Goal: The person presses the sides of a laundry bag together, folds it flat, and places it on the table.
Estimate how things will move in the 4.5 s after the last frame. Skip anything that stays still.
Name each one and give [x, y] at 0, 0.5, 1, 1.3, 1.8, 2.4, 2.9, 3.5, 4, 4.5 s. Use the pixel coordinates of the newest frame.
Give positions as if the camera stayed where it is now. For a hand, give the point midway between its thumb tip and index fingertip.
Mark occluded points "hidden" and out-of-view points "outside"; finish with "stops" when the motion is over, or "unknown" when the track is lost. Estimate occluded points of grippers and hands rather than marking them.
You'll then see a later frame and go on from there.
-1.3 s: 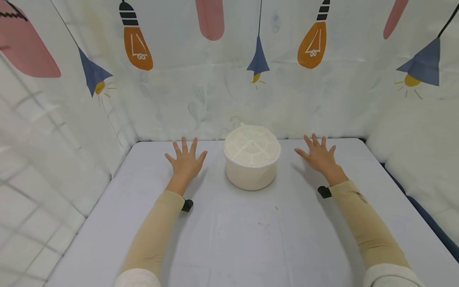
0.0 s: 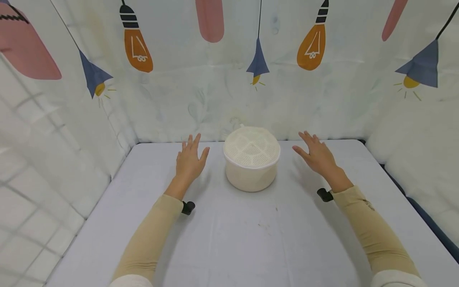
left hand: [196, 141] [199, 139] [204, 138] [207, 139] [211, 140] [213, 142] [217, 144] [218, 146] stops
right hand: [291, 140] [287, 140] [283, 140] [281, 141] [278, 142] [275, 144] [273, 144] [270, 145] stops

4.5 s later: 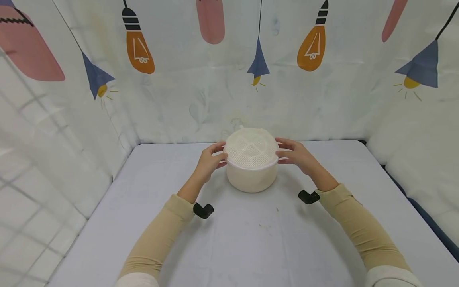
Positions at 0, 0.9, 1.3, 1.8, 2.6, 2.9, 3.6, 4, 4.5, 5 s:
left hand: [220, 149] [219, 151] [218, 152] [218, 153] [218, 154] [218, 155] [218, 156] stops
right hand: [270, 146] [268, 148] [268, 149] [267, 151] [267, 152] [267, 152] [266, 153] [265, 154] stops

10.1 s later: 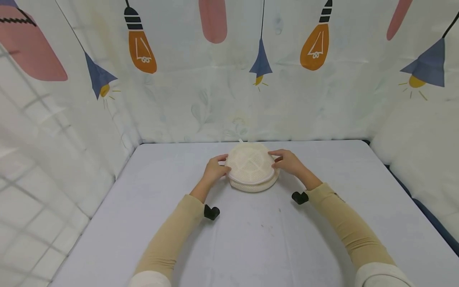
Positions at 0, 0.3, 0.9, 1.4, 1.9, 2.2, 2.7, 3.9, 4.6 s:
left hand: [222, 163] [222, 163] [222, 164] [226, 162] [232, 162] [236, 162] [238, 166] stops
right hand: [264, 160] [264, 160] [264, 161] [260, 158] [256, 157] [252, 159] [250, 165] unknown

